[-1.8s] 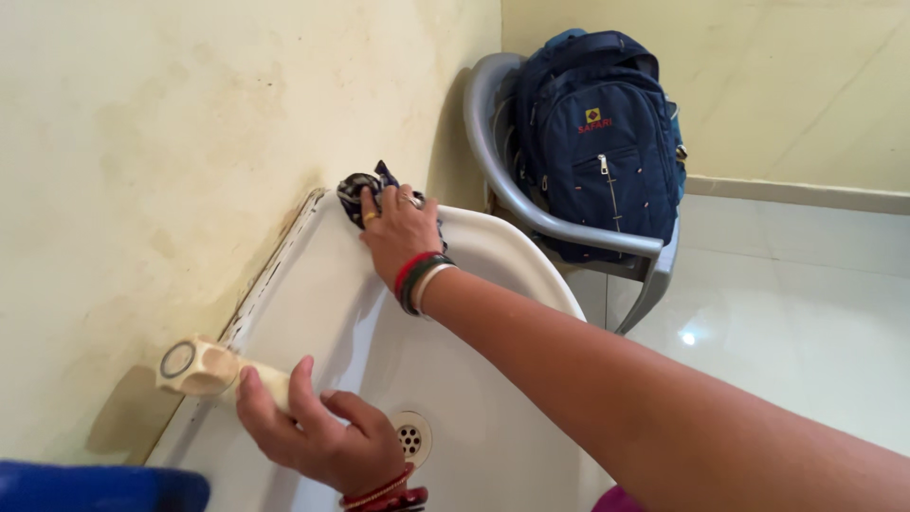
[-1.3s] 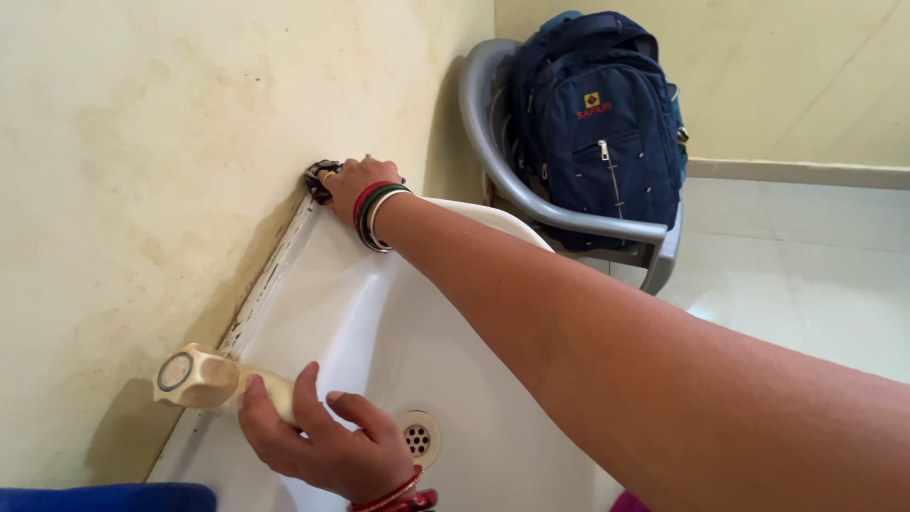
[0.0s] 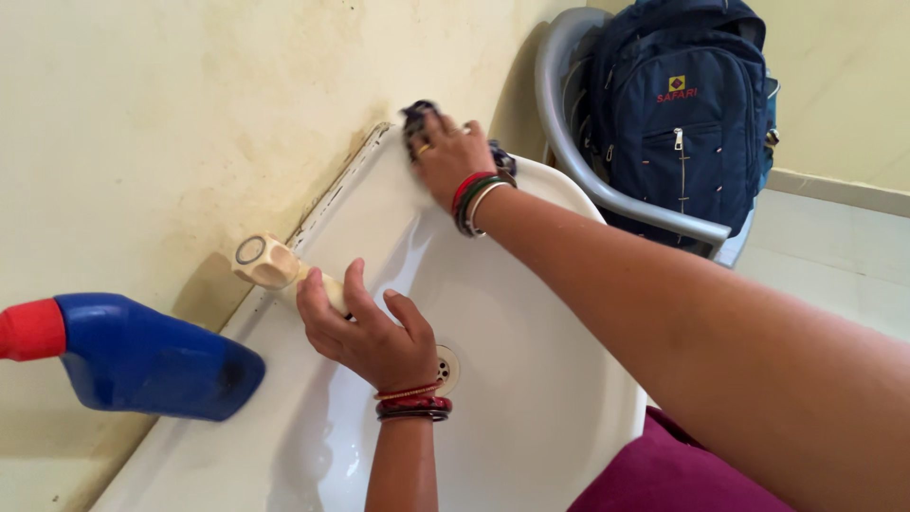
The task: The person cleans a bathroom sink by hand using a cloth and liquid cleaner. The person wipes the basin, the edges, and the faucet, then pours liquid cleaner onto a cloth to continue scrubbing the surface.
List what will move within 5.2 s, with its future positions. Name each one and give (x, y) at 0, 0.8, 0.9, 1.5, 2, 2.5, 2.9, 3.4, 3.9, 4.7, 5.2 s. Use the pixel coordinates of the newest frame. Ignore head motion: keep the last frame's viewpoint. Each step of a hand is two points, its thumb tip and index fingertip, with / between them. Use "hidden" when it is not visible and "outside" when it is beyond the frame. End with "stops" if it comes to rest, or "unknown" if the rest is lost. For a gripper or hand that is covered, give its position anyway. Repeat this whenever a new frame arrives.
dark patterned cloth: (434, 135) (405, 150) (425, 131) (402, 229) (448, 255) (489, 225) (516, 223) (531, 214) (448, 203) (482, 201) (460, 201)
left hand: (383, 294)/(355, 263) (378, 292)/(371, 259) (379, 291)/(372, 258) (376, 292)/(357, 263) (385, 294)/(361, 269) (476, 235)/(449, 210) (491, 183)/(471, 158) (615, 213)/(609, 168) (450, 120)/(436, 123) (533, 167)/(518, 162) (455, 159)/(431, 133)
right hand: (417, 170)/(414, 140) (370, 213)/(354, 187) (388, 193)/(380, 164) (365, 289)/(346, 276) (463, 276)/(444, 277) (485, 196)/(468, 183) (565, 170)/(556, 151) (618, 157)/(621, 141) (535, 205)/(568, 151) (540, 202)/(573, 151) (551, 187)/(576, 153)

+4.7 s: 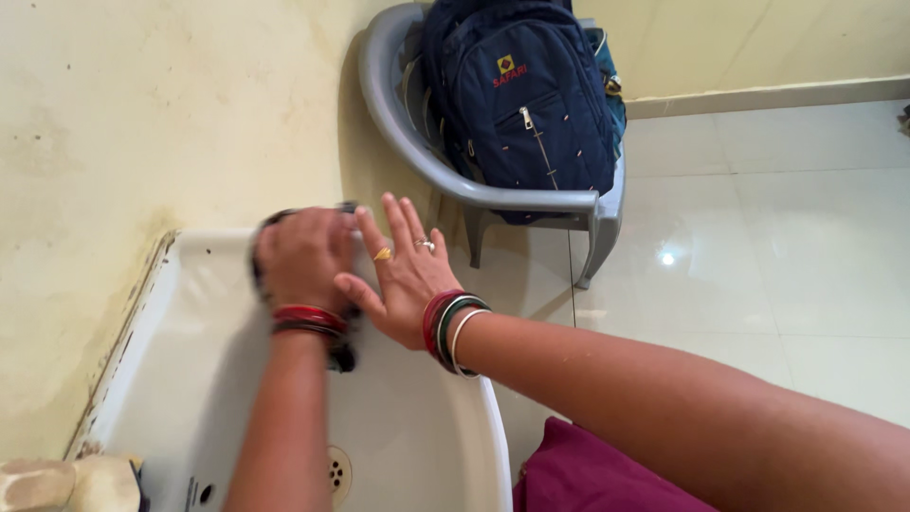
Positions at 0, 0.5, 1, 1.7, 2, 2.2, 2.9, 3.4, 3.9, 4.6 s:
dark patterned cloth: (306, 277) (286, 282) (351, 319) (413, 368) (337, 297) (346, 301) (332, 352) (352, 437) (323, 374) outside
left hand: (346, 225)/(335, 221) (260, 244)/(224, 223) (423, 299)/(399, 253) (483, 338)/(470, 332) (339, 200)/(314, 215) (376, 219)/(364, 218) (410, 331)/(375, 288) (435, 419)/(410, 375) (402, 371)/(397, 333) outside/(447, 478)
right hand: (340, 278)/(366, 206) (339, 264)/(374, 206) (383, 216)/(395, 187) (424, 194)/(416, 192) (449, 218)/(441, 202) (446, 207)/(442, 193) (344, 304)/(354, 247) (340, 335)/(345, 262) stops

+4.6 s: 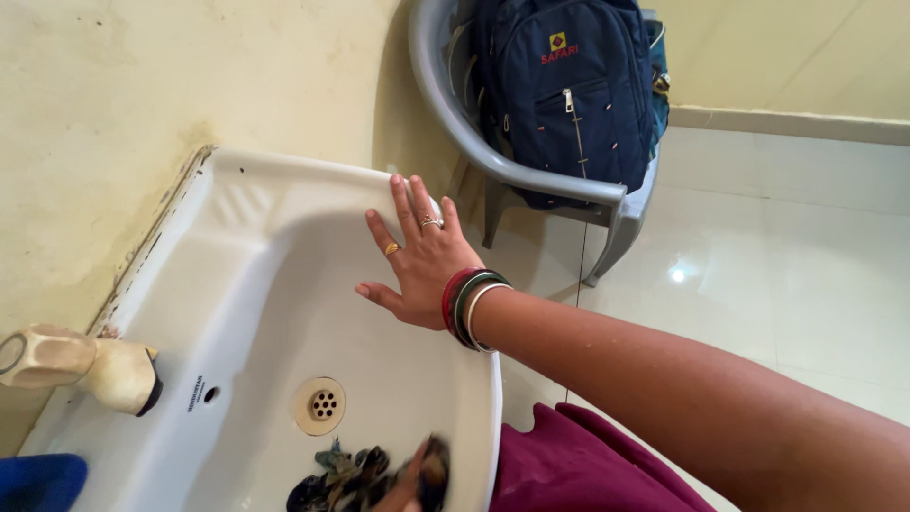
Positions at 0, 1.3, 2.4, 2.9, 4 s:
dark patterned cloth: (363, 481) (356, 483) (349, 388) (361, 428) (379, 319)
left hand: (440, 497)/(443, 439) (336, 495)/(323, 455) (335, 410)/(328, 371) (322, 468)/(311, 463) (1, 480)/outside
right hand: (362, 286)/(375, 209) (380, 285)/(367, 208) (364, 287)/(369, 210) (362, 286)/(363, 207) (329, 439)/(285, 402)

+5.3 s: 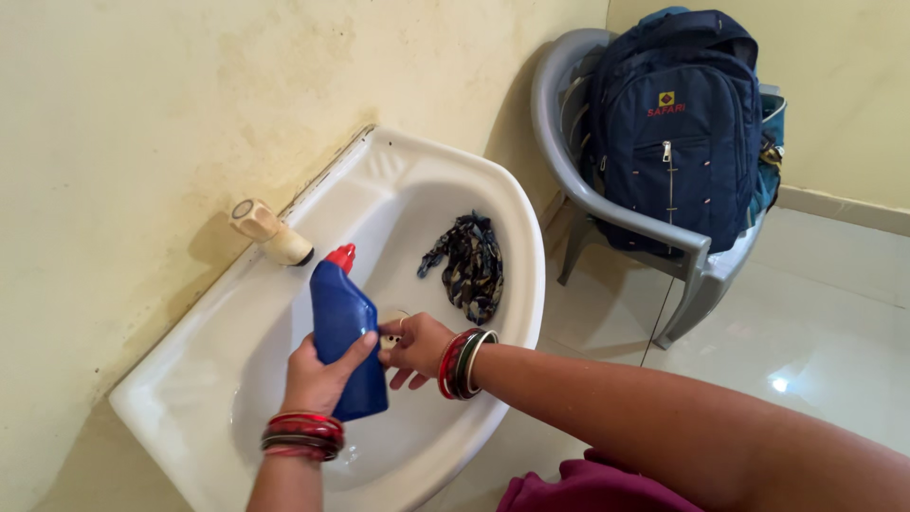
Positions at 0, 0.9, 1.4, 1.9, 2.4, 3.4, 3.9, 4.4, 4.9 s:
blue cleaner bottle with red cap: (346, 336) (309, 345) (310, 338) (309, 339) (307, 344) (291, 340) (206, 295) (176, 269) (187, 260)
left hand: (369, 339)/(352, 335) (297, 386)/(284, 350) (303, 380)/(285, 345) (299, 381)/(285, 347) (294, 378)/(284, 346) (296, 367)/(281, 332) (244, 321)/(214, 287) (218, 286)/(169, 271) (234, 307)/(222, 310)
right hand: (382, 355)/(375, 332) (442, 360)/(430, 333) (446, 361)/(434, 339) (439, 325)/(426, 309) (439, 321)/(431, 297) (435, 324)/(437, 295) (432, 327)/(433, 300) (431, 331)/(431, 300) (431, 324)/(428, 309)

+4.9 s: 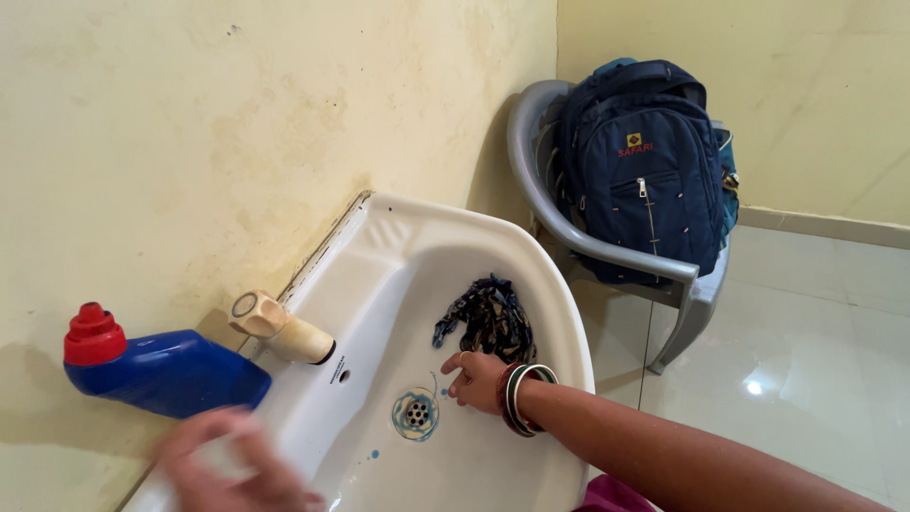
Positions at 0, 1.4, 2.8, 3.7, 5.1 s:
dark patterned cloth: (491, 317) (464, 331) (468, 415) (288, 438) (425, 504)
left hand: (249, 415)/(234, 422) (449, 335)/(446, 332) (411, 425)/(398, 434) (164, 397)/(180, 355) (383, 449)/(391, 430)
right hand: (458, 390)/(449, 372) (484, 336)/(474, 288) (443, 327)/(446, 328) (365, 500)/outside (456, 448)/(457, 444)

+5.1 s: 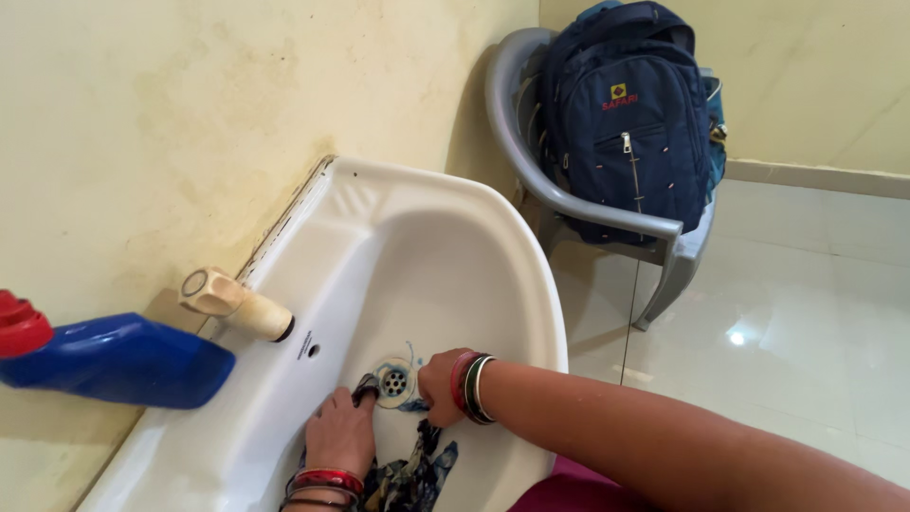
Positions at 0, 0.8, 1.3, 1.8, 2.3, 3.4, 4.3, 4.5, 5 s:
dark patterned cloth: (405, 469) (416, 446) (414, 451) (421, 449) (413, 454) (416, 447) (407, 460) (413, 458) (392, 448)
left hand: (362, 417)/(370, 398) (379, 398)/(382, 384) (381, 379)/(380, 369) (404, 404)/(423, 384) (394, 392)/(409, 375) (415, 357)/(421, 344) (398, 391)/(411, 367) (404, 401)/(414, 376) (431, 411)/(435, 397)
right hand: (435, 415)/(437, 411) (443, 406)/(449, 372) (441, 404)/(452, 370) (449, 405)/(459, 367) (447, 404)/(461, 368) (477, 411)/(479, 380) (471, 398)/(477, 388) stops

